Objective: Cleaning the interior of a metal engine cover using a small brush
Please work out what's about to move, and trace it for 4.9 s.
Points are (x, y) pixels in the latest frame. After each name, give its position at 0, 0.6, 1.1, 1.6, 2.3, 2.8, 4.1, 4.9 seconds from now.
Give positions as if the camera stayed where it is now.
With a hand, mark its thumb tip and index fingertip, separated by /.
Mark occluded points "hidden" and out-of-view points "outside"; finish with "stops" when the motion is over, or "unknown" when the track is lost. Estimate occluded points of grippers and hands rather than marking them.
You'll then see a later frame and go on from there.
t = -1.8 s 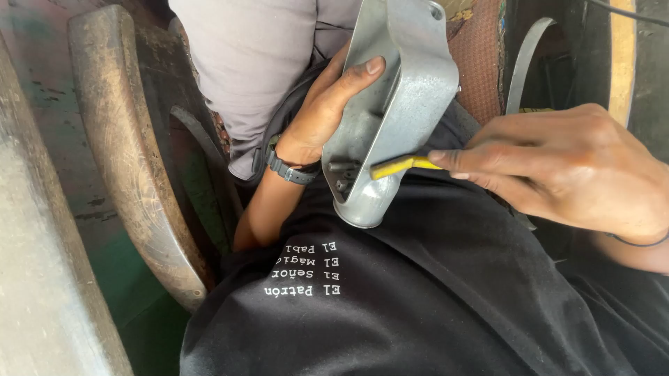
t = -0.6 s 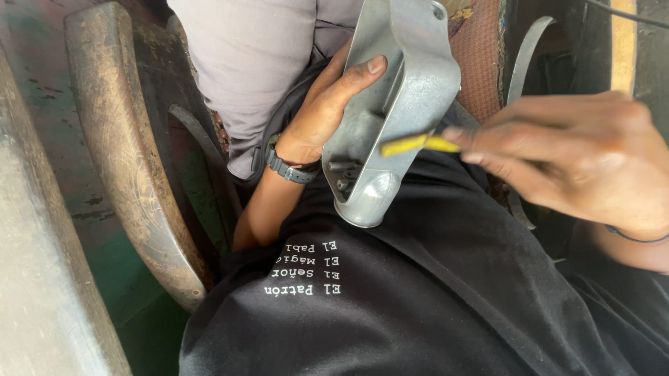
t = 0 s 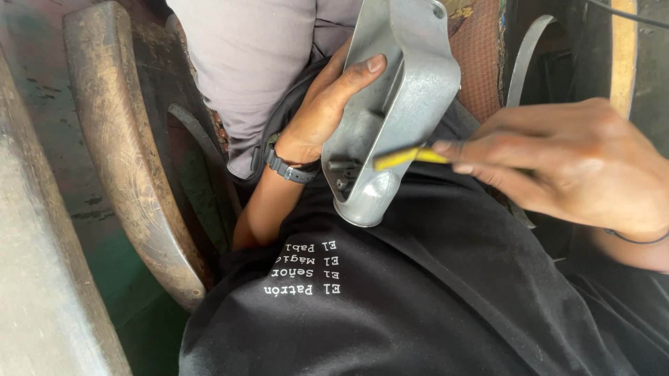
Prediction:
small yellow brush: (433, 157) (443, 132) (433, 153) (441, 140) (454, 119) (416, 175) (486, 91) (445, 145)
left hand: (380, 59)/(393, 27) (380, 58)/(390, 25) (380, 58)/(390, 25) (380, 58)/(388, 24) (379, 58)/(387, 23) (377, 54)/(388, 23) (376, 57)/(380, 19) (375, 56)/(383, 19)
right hand: (466, 170)/(450, 158) (466, 146)/(455, 128) (466, 165)/(452, 153) (465, 156)/(458, 141) (474, 130)/(466, 112) (447, 185)/(429, 176) (492, 96)/(509, 84) (437, 151)/(461, 144)

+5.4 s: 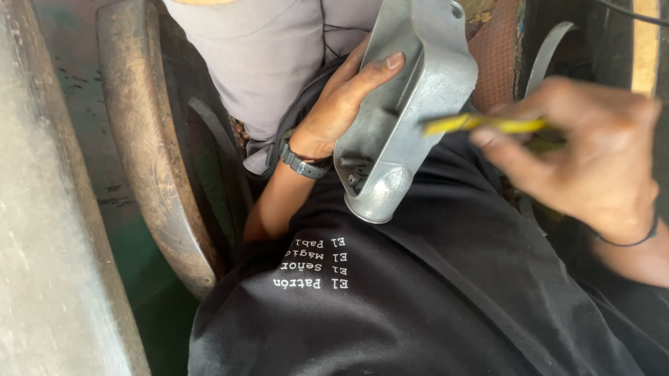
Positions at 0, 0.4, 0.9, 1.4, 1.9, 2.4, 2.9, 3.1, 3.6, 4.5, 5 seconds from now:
small yellow brush: (485, 123) (470, 137) (461, 141) (485, 112) (491, 111) (457, 146) (468, 135) (480, 114) (473, 126) (471, 125) (480, 117)
right hand: (476, 130)/(498, 121) (461, 147)/(488, 134) (452, 154)/(469, 136) (477, 125)/(498, 107) (479, 125)/(504, 96) (449, 161)/(471, 141) (455, 153)/(478, 130) (472, 124)/(502, 112) (460, 143)/(488, 127) (466, 137)/(495, 125) (467, 132)/(496, 110)

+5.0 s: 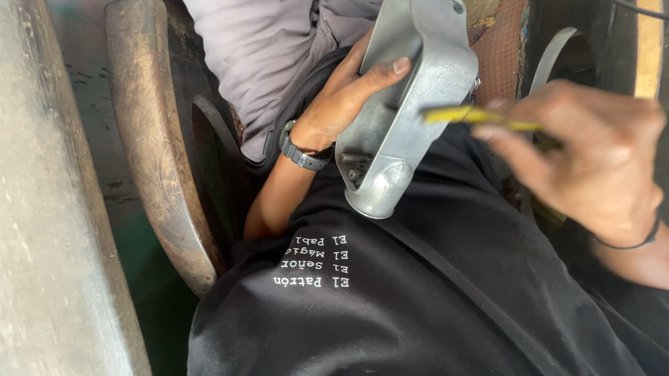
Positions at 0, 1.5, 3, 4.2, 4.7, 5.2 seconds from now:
small yellow brush: (486, 117) (459, 141) (486, 122) (457, 144) (482, 119) (448, 154)
left hand: (406, 63)/(415, 19) (410, 67)/(414, 18) (416, 73)/(426, 26) (414, 72)/(420, 24) stops
right hand: (473, 132)/(502, 110) (455, 157)/(479, 139) (479, 134)/(514, 116) (461, 163)/(469, 141) (479, 135)/(501, 112) (468, 180)/(479, 156)

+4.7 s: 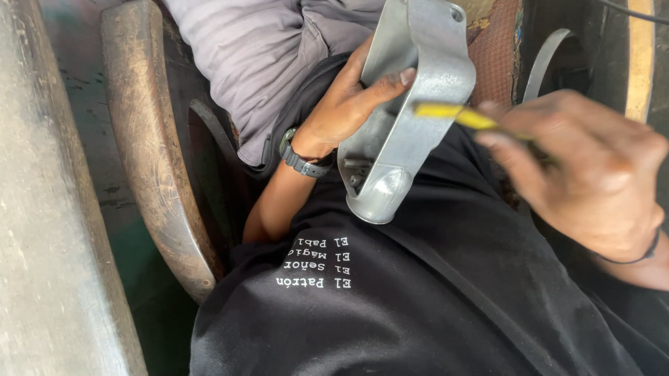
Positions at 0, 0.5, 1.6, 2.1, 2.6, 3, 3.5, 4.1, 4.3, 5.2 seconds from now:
small yellow brush: (478, 121) (444, 156) (478, 117) (453, 147) (472, 128) (441, 157) (453, 144) (482, 115) (463, 135) (450, 151)
left hand: (412, 73)/(419, 31) (408, 72)/(416, 30) (410, 74)/(422, 39) (404, 75)/(410, 28) (403, 71)/(414, 25) (400, 53)/(406, 25) (407, 63)/(419, 29) stops
right hand: (475, 138)/(497, 114) (465, 182)/(476, 158) (493, 130)/(519, 124) (472, 172)/(480, 155) (488, 151)/(500, 143) (464, 177)/(471, 163) (478, 160)/(490, 152) (495, 140)/(512, 131) (483, 159)/(497, 147) (473, 175)/(480, 163)

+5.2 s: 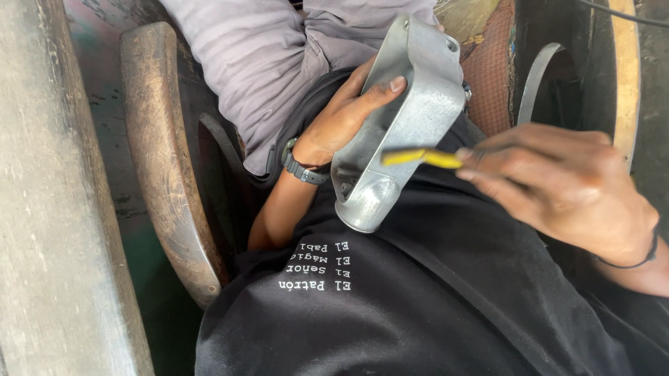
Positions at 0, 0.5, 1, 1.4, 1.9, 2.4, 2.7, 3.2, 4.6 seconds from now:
small yellow brush: (443, 160) (456, 144) (447, 157) (440, 161) (471, 128) (445, 157) (446, 156) (475, 124) (479, 123)
right hand: (465, 183)/(472, 171) (473, 160)/(487, 152) (466, 180)/(476, 169) (462, 181)/(472, 172) (485, 147)/(502, 135) (465, 177)/(475, 166) (466, 172)/(480, 163) (485, 139)/(508, 134) (490, 139)/(512, 128)

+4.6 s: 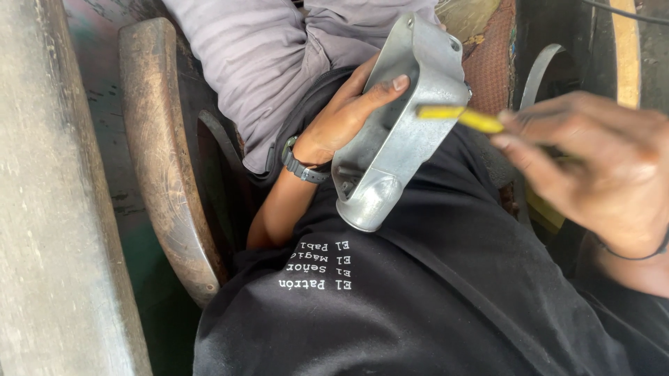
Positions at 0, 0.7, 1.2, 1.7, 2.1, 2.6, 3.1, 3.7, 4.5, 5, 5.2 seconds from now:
small yellow brush: (481, 122) (443, 156) (475, 125) (460, 143) (475, 123) (436, 164) (480, 119) (470, 129) (455, 141) (445, 152) (453, 146)
right hand: (492, 138)/(515, 128) (463, 177)/(474, 166) (489, 139)/(505, 132) (478, 165)/(484, 151) (487, 136)/(512, 130) (456, 182)/(471, 171) (490, 134)/(517, 127) (483, 141)/(505, 137) (467, 163)/(485, 154) (461, 168)/(471, 155) (471, 156)/(479, 149)

